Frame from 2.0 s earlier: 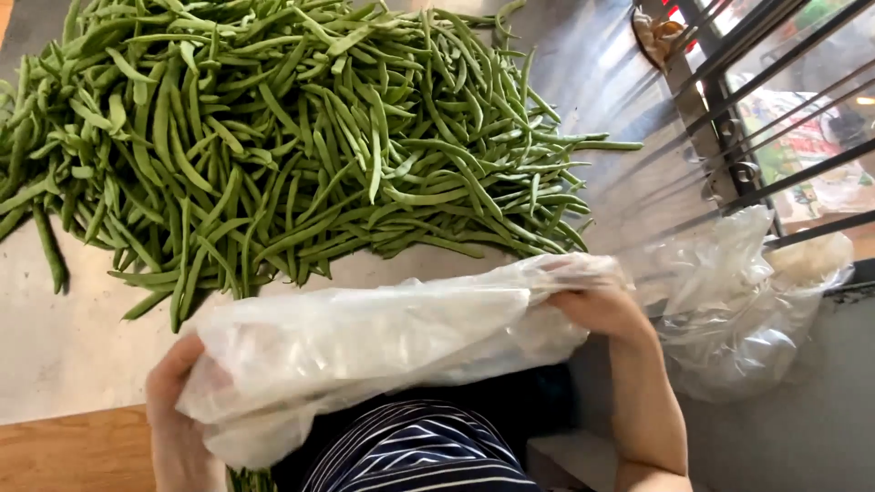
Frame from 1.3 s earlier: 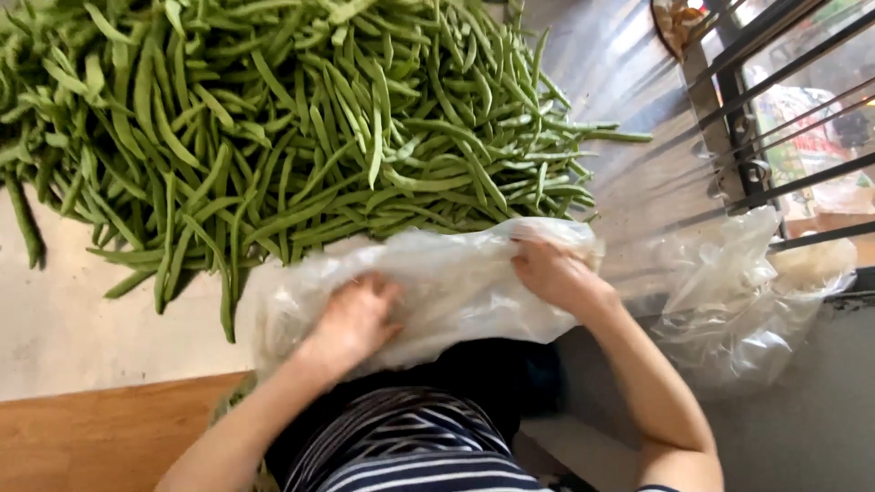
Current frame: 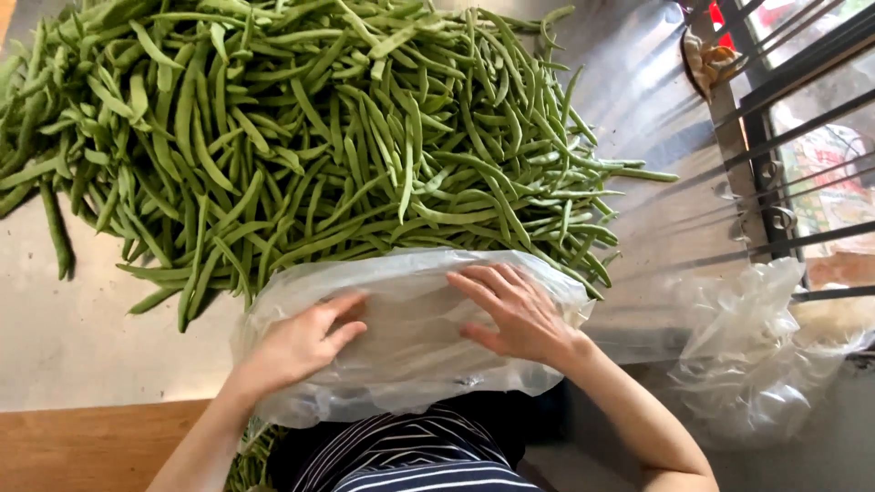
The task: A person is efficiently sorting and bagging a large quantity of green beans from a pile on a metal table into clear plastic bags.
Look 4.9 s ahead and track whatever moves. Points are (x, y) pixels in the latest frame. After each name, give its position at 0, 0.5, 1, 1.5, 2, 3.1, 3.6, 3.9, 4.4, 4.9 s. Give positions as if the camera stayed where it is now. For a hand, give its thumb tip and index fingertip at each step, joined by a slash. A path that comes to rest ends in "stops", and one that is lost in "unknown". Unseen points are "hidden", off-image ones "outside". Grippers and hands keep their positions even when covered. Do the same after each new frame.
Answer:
small bunch of green beans: hidden hidden hidden hidden (199, 223) (217, 163) (275, 158) (290, 149) (282, 149) (182, 110)
small bunch of green beans: hidden hidden hidden hidden hidden (521, 161) (500, 144) (498, 142) (538, 110) (542, 207)
left hand: (359, 327)/(368, 315) (360, 329)/(376, 294) (346, 358)/(368, 330) (171, 255)/(175, 249) (202, 245)/(196, 241) (227, 176)/(219, 181) (310, 178)/(285, 166) (291, 171)/(297, 155) (288, 164)/(293, 152) (229, 95)/(246, 106)
right hand: (463, 331)/(449, 276) (455, 243)/(446, 236) (423, 178)/(406, 171) (474, 214)/(478, 218) (471, 220)/(475, 209) (511, 176)/(522, 161) (507, 163)/(510, 148) (493, 167)/(502, 156) (528, 141)/(534, 119) (515, 222)/(509, 225)

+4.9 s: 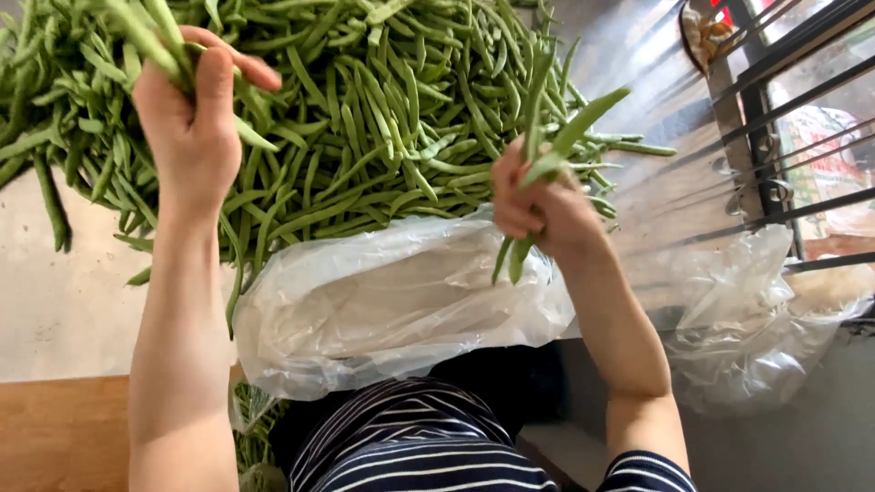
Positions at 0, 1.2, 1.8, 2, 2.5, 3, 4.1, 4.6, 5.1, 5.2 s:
small bunch of green beans: (178, 61) (365, 296) (389, 313) stops
small bunch of green beans: (540, 171) (450, 269) (472, 282) stops
large handful of green beans: hidden hidden (558, 185) (554, 177) (558, 131) (483, 17) hidden hidden hidden hidden
handful of green beans: hidden hidden hidden hidden hidden hidden (527, 140) (501, 140) (518, 153) (520, 138)
left hand: (225, 48)/(242, 62) (392, 312)/(400, 279) (510, 196)/(507, 120) (492, 208)/(515, 119) (502, 193)/(525, 112) (473, 104)/(480, 37) (433, 207)/(467, 163) (461, 237)/(484, 191) (471, 139)/(474, 144) (475, 134)/(472, 138)
right hand: (513, 182)/(507, 186) (509, 309)/(496, 261) (584, 222)/(579, 221) (559, 197)/(567, 199) (513, 161)/(536, 143) (448, 71)/outside (562, 112)/(605, 94) (498, 131)/(544, 76) (598, 163)/(598, 152) (591, 163)/(594, 158)

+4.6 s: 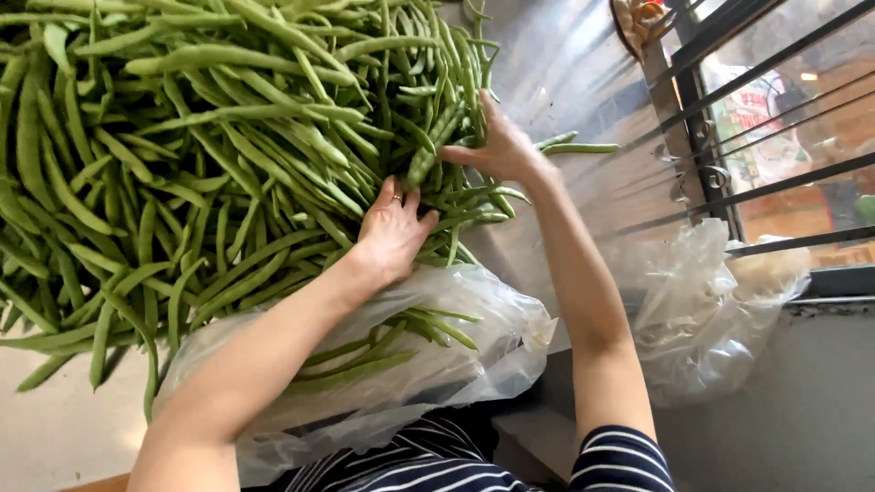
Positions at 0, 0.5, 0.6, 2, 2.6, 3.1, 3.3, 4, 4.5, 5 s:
handful of green beans: (444, 157) (464, 170) (461, 164) (384, 124) hidden hidden hidden hidden hidden hidden
single green bean: hidden hidden hidden hidden (389, 128) (531, 173) (663, 238) (420, 329) (447, 329) hidden
single green bean: hidden hidden hidden hidden hidden hidden (274, 282) (267, 296) (353, 365) hidden
left hand: (413, 268)/(431, 216) (408, 173)/(411, 180) (411, 167)/(408, 174) (424, 106)/outside (307, 355)/(334, 336) (314, 333)/(313, 308) (265, 292)/(256, 290) (245, 323)/(244, 311) (339, 386)/(354, 368) (302, 372)/(325, 342)
right hand: (437, 157)/(480, 89) (547, 170)/(546, 159) (540, 173)/(542, 167) (356, 197)/(354, 196) (403, 183)/(413, 167) (558, 179)/(569, 180) (634, 258)/(634, 224) (484, 324)/(471, 322) (434, 341)/(411, 310) (464, 344)/(425, 313)

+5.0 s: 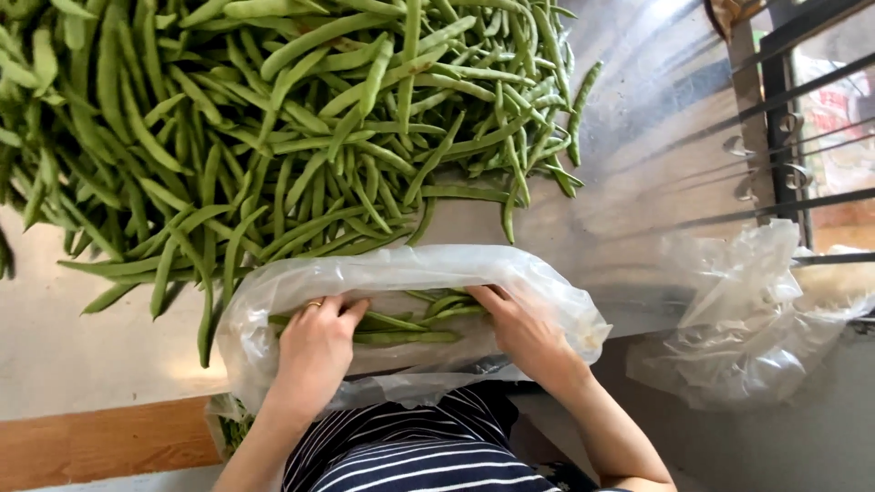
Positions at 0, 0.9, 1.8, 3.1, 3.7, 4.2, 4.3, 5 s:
small bunch of green beans: hidden hidden (219, 250) (212, 271) (144, 233) (219, 205) (220, 200) (373, 296)
small bunch of green beans: hidden hidden (536, 153) (520, 163) (472, 185) (592, 144) (619, 171) (452, 299)
left hand: (344, 326)/(367, 300) (348, 336)/(361, 307) (236, 255)/(226, 259) (251, 294)/(217, 301) (151, 261)/(157, 248) (221, 224)/(208, 208) (219, 221)/(203, 210) (335, 311)/(352, 298)
right hand: (506, 318)/(470, 283) (526, 240)/(520, 226) (558, 166)/(553, 169) (527, 168)/(524, 161) (480, 192)/(476, 168) (560, 142)/(551, 143) (581, 166)/(571, 165) (470, 318)/(467, 294)

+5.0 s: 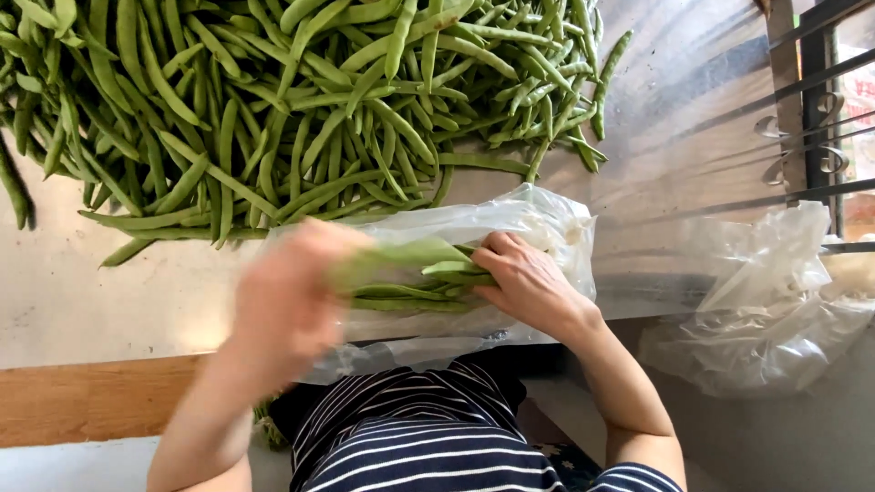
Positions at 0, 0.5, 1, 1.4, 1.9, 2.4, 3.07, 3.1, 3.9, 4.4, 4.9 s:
small bunch of green beans: (383, 260) (370, 288) stops
small bunch of green beans: (462, 272) (481, 273) (495, 279) stops
small bunch of green beans: hidden hidden hidden hidden (317, 158) (306, 120) (390, 16) (387, 16) (279, 53) (316, 180) (293, 178)
small bunch of green beans: hidden hidden hidden (465, 160) (470, 155) (485, 50) outside outside (489, 108) (470, 123) (551, 133)
left hand: (344, 273)/(362, 258) (401, 283)/(408, 276) (392, 265)/(392, 256) (341, 204)/(328, 190) (307, 178)/(308, 169) (311, 130)/(307, 135) (392, 62)/(393, 43) (389, 62)/(392, 46) (318, 78)/(303, 122) (291, 189)/(313, 173) (291, 171)/(286, 158)
right hand: (479, 292)/(477, 268) (495, 303)/(495, 270) (482, 189)/(492, 192) (475, 165)/(477, 165) (493, 167)/(484, 146) (479, 55)/(483, 61) outside outside (477, 128)/(504, 139) (461, 150)/(483, 123) (540, 125)/(533, 84)

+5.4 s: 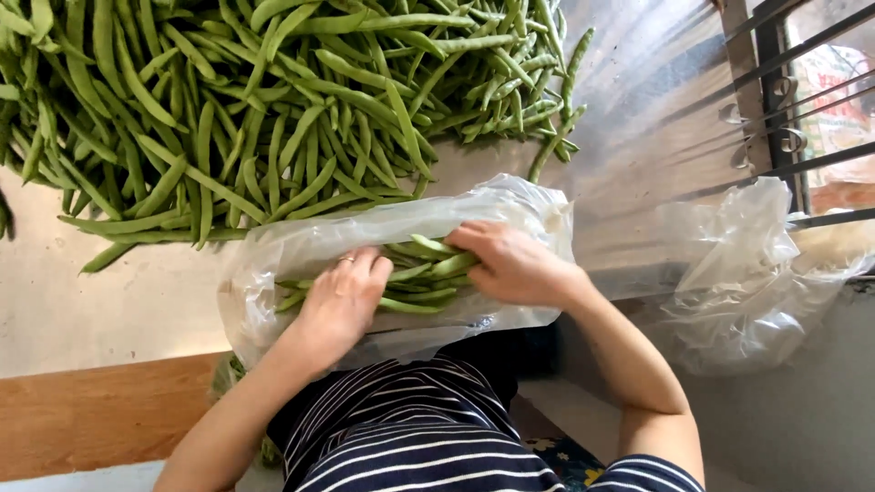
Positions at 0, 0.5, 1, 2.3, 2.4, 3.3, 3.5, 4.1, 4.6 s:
small bunch of green beans: (390, 287) (370, 278) (358, 279) (358, 279) (358, 279) hidden hidden hidden hidden
small bunch of green beans: hidden hidden hidden outside (217, 5) (398, 117) (373, 46) (396, 263) (379, 270)
small bunch of green beans: hidden hidden hidden (454, 54) (443, 87) (541, 67) (564, 99) (466, 248) (446, 249)
left hand: (369, 287)/(379, 278) (333, 287)/(353, 243) (367, 309)/(369, 242) (236, 67)/(234, 31) (218, 52)/(200, 24) (381, 113)/(377, 116) (340, 63)/(335, 62) (384, 274)/(381, 263) (379, 287)/(381, 251)
right hand: (480, 271)/(452, 247) (487, 296)/(455, 229) (482, 290)/(466, 214) (460, 76)/(466, 65) (435, 101)/(447, 99) (507, 93)/(481, 94) (533, 131)/(520, 112) (501, 255)/(483, 239) (477, 239)/(463, 203)

